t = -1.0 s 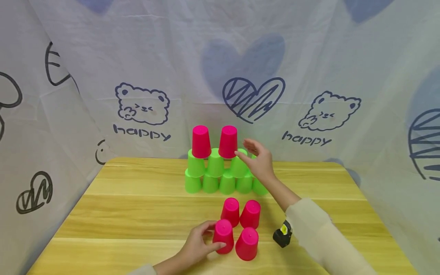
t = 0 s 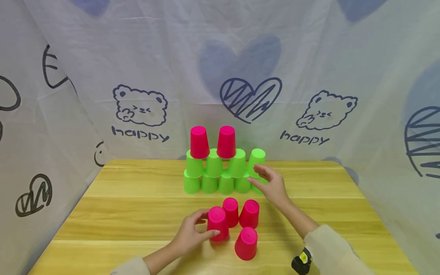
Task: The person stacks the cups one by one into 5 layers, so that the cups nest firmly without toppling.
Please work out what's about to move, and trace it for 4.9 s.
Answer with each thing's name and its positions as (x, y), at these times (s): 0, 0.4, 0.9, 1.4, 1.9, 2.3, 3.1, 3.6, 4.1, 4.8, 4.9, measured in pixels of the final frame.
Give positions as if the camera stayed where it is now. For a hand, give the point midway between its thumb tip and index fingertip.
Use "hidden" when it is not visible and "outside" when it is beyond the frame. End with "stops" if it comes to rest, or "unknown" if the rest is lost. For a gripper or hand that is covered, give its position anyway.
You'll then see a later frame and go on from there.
pink plastic cup: (218, 224) (216, 214) (216, 200) (221, 191) (228, 183) (235, 176) (246, 167) (245, 158) (248, 151) (251, 145) (251, 146)
pink plastic cup: (250, 213) (250, 213) (250, 213) (250, 213) (249, 214) (250, 213) (254, 214) (257, 216) stops
left hand: (217, 217) (215, 207) (214, 196) (219, 187) (225, 178) (232, 172) (242, 163) (243, 154) (245, 148) (247, 144) (247, 144)
right hand: (249, 171) (250, 182) (250, 192) (251, 201) (249, 207) (248, 209) (252, 211) (256, 212) stops

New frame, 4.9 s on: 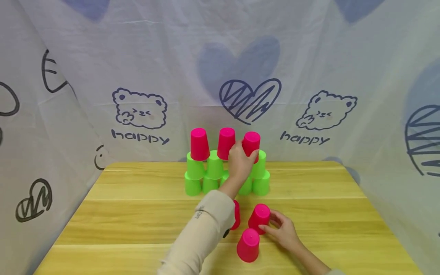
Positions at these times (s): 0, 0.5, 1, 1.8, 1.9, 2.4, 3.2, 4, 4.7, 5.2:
left hand: (247, 145) (246, 147) (244, 151) (242, 153) (242, 153) (242, 156) (234, 190) (233, 204) (230, 208) (229, 209)

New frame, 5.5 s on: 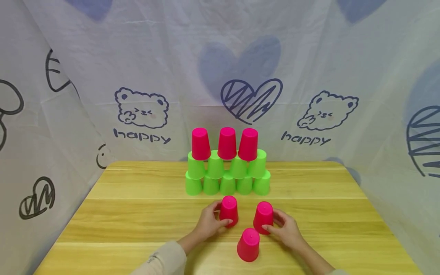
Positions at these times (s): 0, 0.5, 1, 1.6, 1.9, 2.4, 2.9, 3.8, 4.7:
pink plastic cup: (229, 211) (222, 204) (218, 196) (215, 184) (213, 177) (208, 161) (206, 142) (206, 119) (213, 117)
pink plastic cup: (263, 217) (264, 209) (263, 198) (263, 185) (262, 178) (267, 160) (263, 142) (245, 120) (242, 118)
left hand: (227, 207) (221, 200) (216, 192) (213, 182) (211, 177) (207, 163) (206, 145) (205, 123) (212, 119)
right hand: (261, 213) (262, 205) (261, 196) (260, 184) (259, 178) (264, 160) (259, 145) (242, 122) (239, 120)

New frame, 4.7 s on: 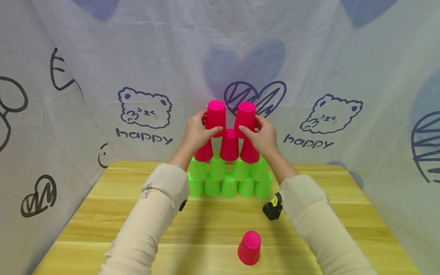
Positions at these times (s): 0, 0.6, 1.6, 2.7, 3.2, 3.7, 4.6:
right hand: (242, 122) (243, 122) (249, 121) (264, 156) (258, 181) (253, 200) (256, 228)

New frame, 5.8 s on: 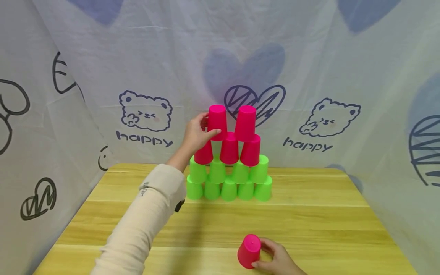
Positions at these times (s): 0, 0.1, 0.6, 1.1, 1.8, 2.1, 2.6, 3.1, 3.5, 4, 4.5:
pink plastic cup: (250, 251) (250, 251) (249, 251) (250, 250) (250, 238) (251, 231) (249, 225) (247, 216) (247, 207) (247, 188) (244, 163)
right hand: (248, 246) (249, 246) (248, 246) (247, 245) (249, 232) (250, 227) (247, 222) (246, 213) (245, 204) (247, 187) (243, 166)

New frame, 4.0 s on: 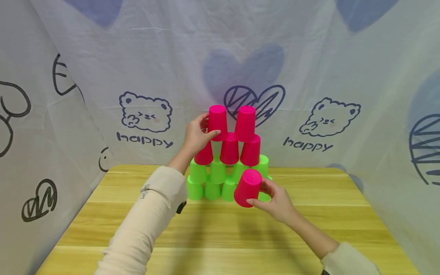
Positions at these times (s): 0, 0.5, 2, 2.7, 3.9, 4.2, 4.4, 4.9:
pink plastic cup: (247, 188) (244, 164) (244, 109) (240, 94) (234, 92) stops
left hand: (214, 123) (214, 123) (213, 123) (210, 125) (201, 133) (197, 140) (194, 143) (187, 152)
right hand: (247, 187) (243, 166) (242, 115) (238, 99) (232, 98) (233, 98) (234, 96) (251, 95)

